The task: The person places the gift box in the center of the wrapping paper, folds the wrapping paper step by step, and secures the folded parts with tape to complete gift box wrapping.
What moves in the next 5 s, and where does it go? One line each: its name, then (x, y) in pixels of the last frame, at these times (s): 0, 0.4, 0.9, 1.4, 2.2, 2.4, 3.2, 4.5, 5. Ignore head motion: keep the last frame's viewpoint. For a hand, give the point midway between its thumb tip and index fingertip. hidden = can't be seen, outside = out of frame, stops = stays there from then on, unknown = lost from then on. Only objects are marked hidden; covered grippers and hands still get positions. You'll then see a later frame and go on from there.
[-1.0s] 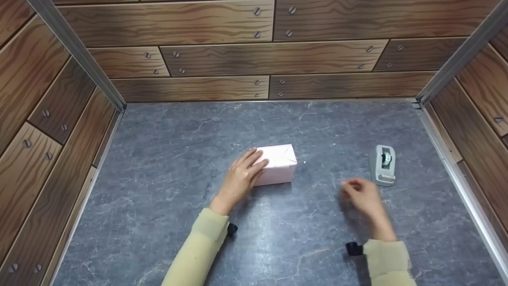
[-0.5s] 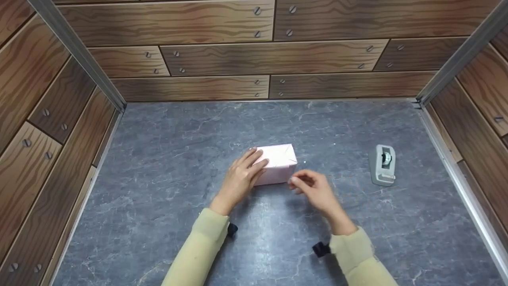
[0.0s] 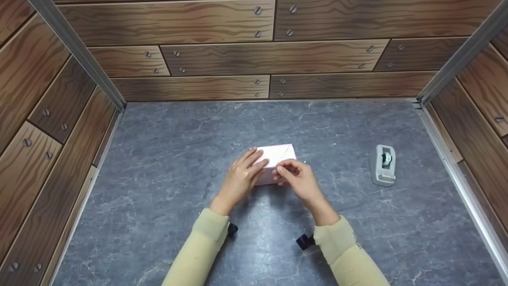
left hand: (274, 169) (274, 169) (274, 169) (274, 169) (274, 169) (274, 169) (274, 169) (269, 168) (261, 172)
right hand: (283, 171) (282, 169) (282, 171) (282, 172) (282, 175) (281, 176) (287, 178) (302, 173) (300, 167)

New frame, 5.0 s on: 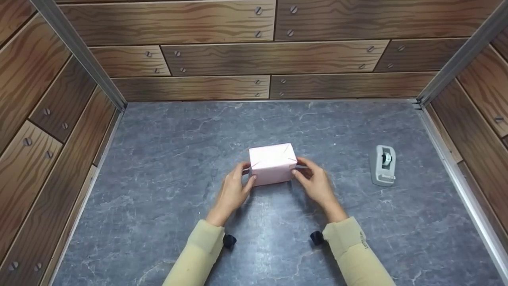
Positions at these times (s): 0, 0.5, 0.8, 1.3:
gift box wrapped in pink paper: (273, 164) (272, 169) (273, 175) (271, 170)

